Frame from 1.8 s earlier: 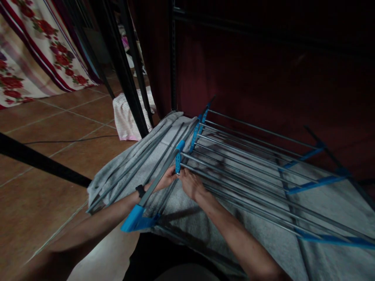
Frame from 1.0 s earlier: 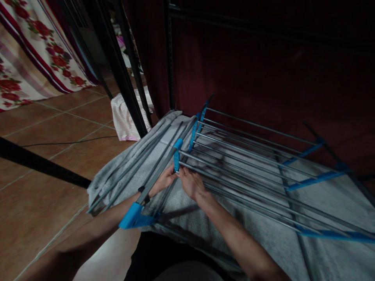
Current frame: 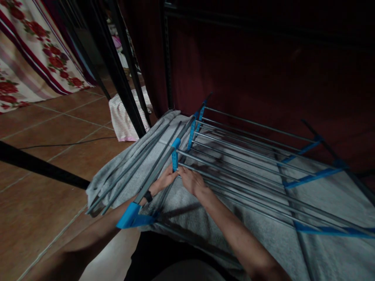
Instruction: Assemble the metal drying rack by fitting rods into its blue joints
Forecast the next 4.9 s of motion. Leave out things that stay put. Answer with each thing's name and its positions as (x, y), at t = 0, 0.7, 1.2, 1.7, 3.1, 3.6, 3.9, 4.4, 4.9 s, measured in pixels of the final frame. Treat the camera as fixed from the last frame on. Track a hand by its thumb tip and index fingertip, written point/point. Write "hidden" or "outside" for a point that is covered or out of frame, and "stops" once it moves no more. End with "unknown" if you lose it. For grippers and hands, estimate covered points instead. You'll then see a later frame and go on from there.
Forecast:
right hand: (182, 173)/(177, 171) (179, 172)/(177, 172) (180, 171)/(176, 169) (181, 172)/(177, 168) (179, 172)/(176, 170) (179, 172)/(177, 172) (179, 172)/(177, 172) (183, 180)/(177, 172) (196, 170)/(191, 167)

